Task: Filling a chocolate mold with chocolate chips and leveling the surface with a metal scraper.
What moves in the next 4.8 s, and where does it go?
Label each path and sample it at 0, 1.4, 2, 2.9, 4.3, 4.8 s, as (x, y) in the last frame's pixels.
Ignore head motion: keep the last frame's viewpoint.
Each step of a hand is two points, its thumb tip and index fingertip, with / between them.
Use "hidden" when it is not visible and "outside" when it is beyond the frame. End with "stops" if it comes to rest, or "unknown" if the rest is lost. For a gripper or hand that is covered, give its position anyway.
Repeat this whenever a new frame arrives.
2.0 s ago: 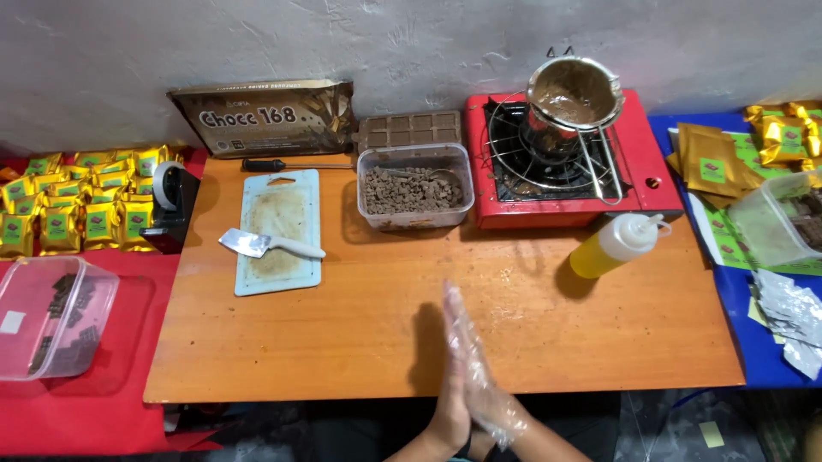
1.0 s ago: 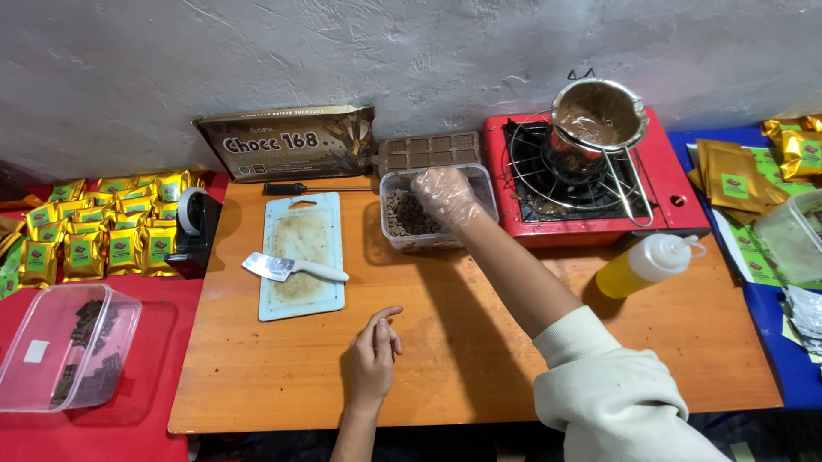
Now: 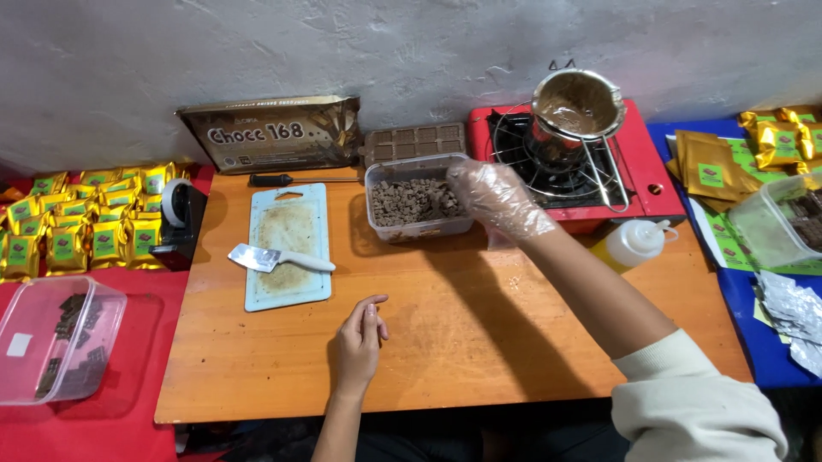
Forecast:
metal spoon: (444, 196) (443, 203) (451, 199) (447, 203) (423, 182) (425, 187)
left hand: (371, 308)/(387, 302) (372, 218)/(368, 208) stops
right hand: (481, 167)/(488, 160) (442, 193)/(459, 199) (455, 187)/(470, 193) (450, 192)/(463, 197) (426, 173)/(437, 180) (425, 171)/(440, 178)

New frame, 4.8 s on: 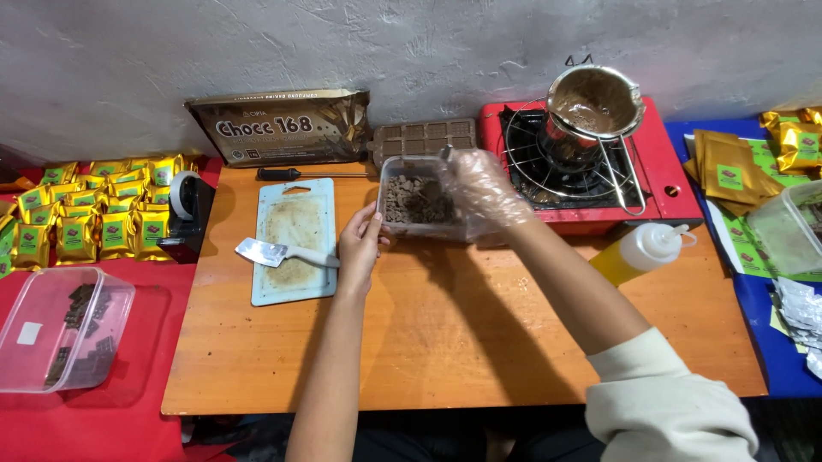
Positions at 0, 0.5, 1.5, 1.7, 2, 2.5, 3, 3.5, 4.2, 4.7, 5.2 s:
metal spoon: (434, 187) (447, 198) (464, 210) (457, 202) (472, 179) (449, 207) (440, 208) (470, 179) (448, 208) (414, 172) (424, 178)
left hand: (378, 216)/(376, 205) (380, 218)/(379, 219) (385, 220)/(392, 234) (388, 222)/(391, 237) (388, 223)/(392, 238) (388, 221)/(392, 236) stops
right hand: (435, 170)/(450, 178) (454, 193)/(456, 195) (471, 188)/(486, 202) (463, 192)/(468, 199) (474, 168)/(481, 172) (462, 184)/(470, 197) (451, 189)/(461, 202) (472, 168)/(473, 168) (456, 197)/(459, 198) (429, 179)/(428, 172) (437, 194)/(432, 193)

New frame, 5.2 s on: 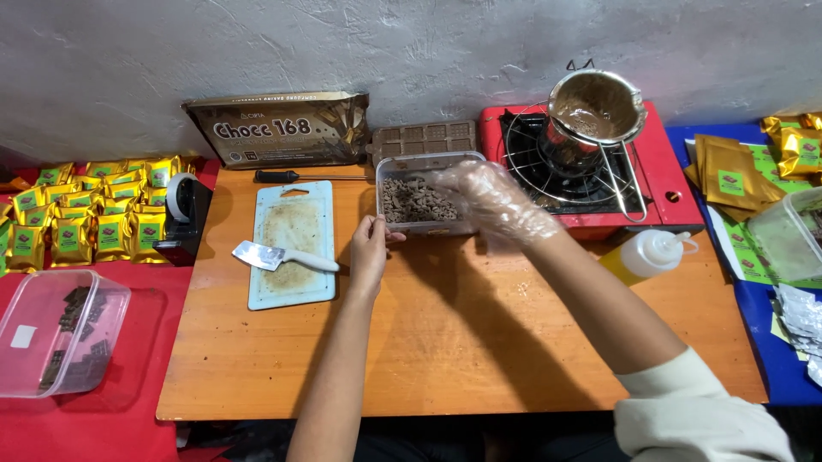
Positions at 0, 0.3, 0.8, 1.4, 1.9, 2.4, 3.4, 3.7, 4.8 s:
metal spoon: (421, 182) (402, 196) (398, 194) (416, 198) (456, 190) (431, 205) (431, 211) (435, 190) (474, 195)
right hand: (435, 199)/(430, 198) (420, 209)/(418, 205) (413, 212)/(413, 211) (428, 206)/(426, 201) (455, 188)/(458, 188) (448, 215)/(447, 209) (451, 216)/(442, 206) (451, 192)/(447, 184) (474, 194)/(478, 192)

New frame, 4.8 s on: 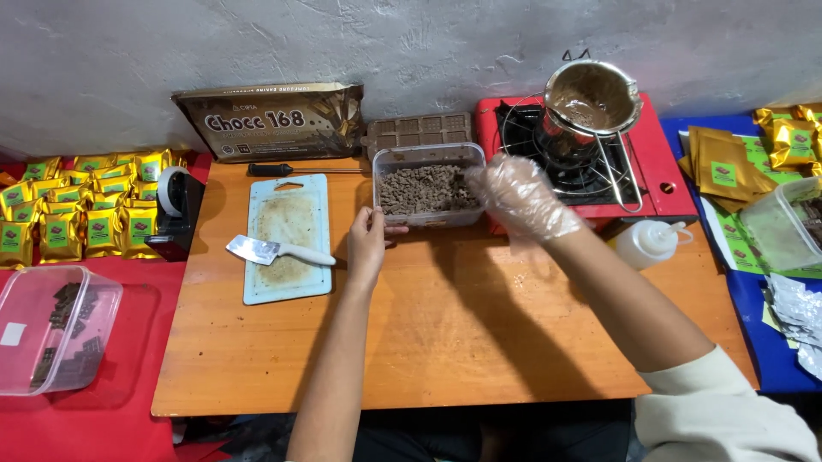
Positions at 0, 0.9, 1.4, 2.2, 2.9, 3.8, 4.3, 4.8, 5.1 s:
metal spoon: (471, 187) (449, 175) (453, 172) (448, 181) (456, 188) (456, 193) (462, 194) (460, 185) (457, 188)
right hand: (472, 186)/(475, 184) (464, 186)/(457, 178) (470, 185)/(463, 176) (469, 190)/(463, 179) (486, 182)/(474, 179) (468, 197)/(469, 200) stops

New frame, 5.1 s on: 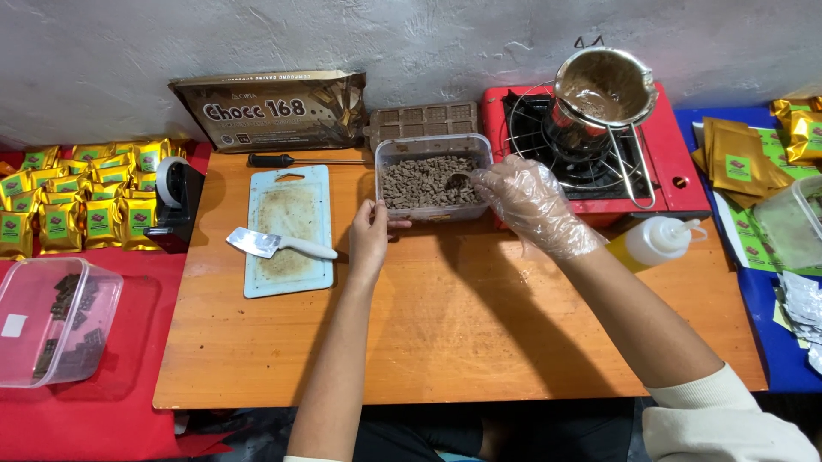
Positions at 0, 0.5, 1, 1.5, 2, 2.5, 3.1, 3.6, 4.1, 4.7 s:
squeeze bottle of yellow oil: (652, 243) (652, 243) (652, 243) (652, 243) (652, 243) (652, 243) (652, 243) (653, 254) (718, 268) (734, 275)
left hand: (384, 202)/(389, 220) (383, 202)/(389, 218) (384, 212)/(398, 234) (393, 286)/(405, 298) (385, 302)/(394, 305) (380, 300)/(391, 303) (376, 299)/(391, 304) (378, 299)/(392, 302) (380, 297)/(391, 297) (386, 299)/(390, 290)
right hand: (477, 188)/(476, 188) (471, 182)/(471, 180) (464, 204)/(466, 187) (613, 215)/(605, 220) (609, 168)/(644, 151) (621, 161)/(641, 175) (762, 199)/(757, 194) (630, 279)/(646, 243) (680, 286)/(716, 246) (711, 315)/(723, 318)

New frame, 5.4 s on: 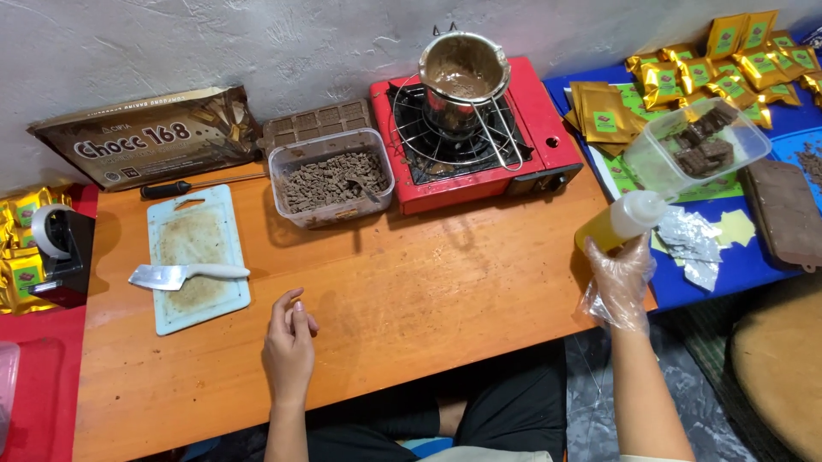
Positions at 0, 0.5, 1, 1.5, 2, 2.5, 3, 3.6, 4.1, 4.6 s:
squeeze bottle of yellow oil: (619, 223) (520, 264) (615, 253) (624, 249) stops
right hand: (588, 240)/(627, 212) (498, 278)/(520, 252) (581, 269)/(621, 250) (549, 180)/(529, 204) (536, 188)/(524, 201) (532, 195)/(520, 213) (572, 183)/(556, 186) (557, 190)/(566, 189) (556, 190)/(566, 188) (565, 189)/(558, 199)

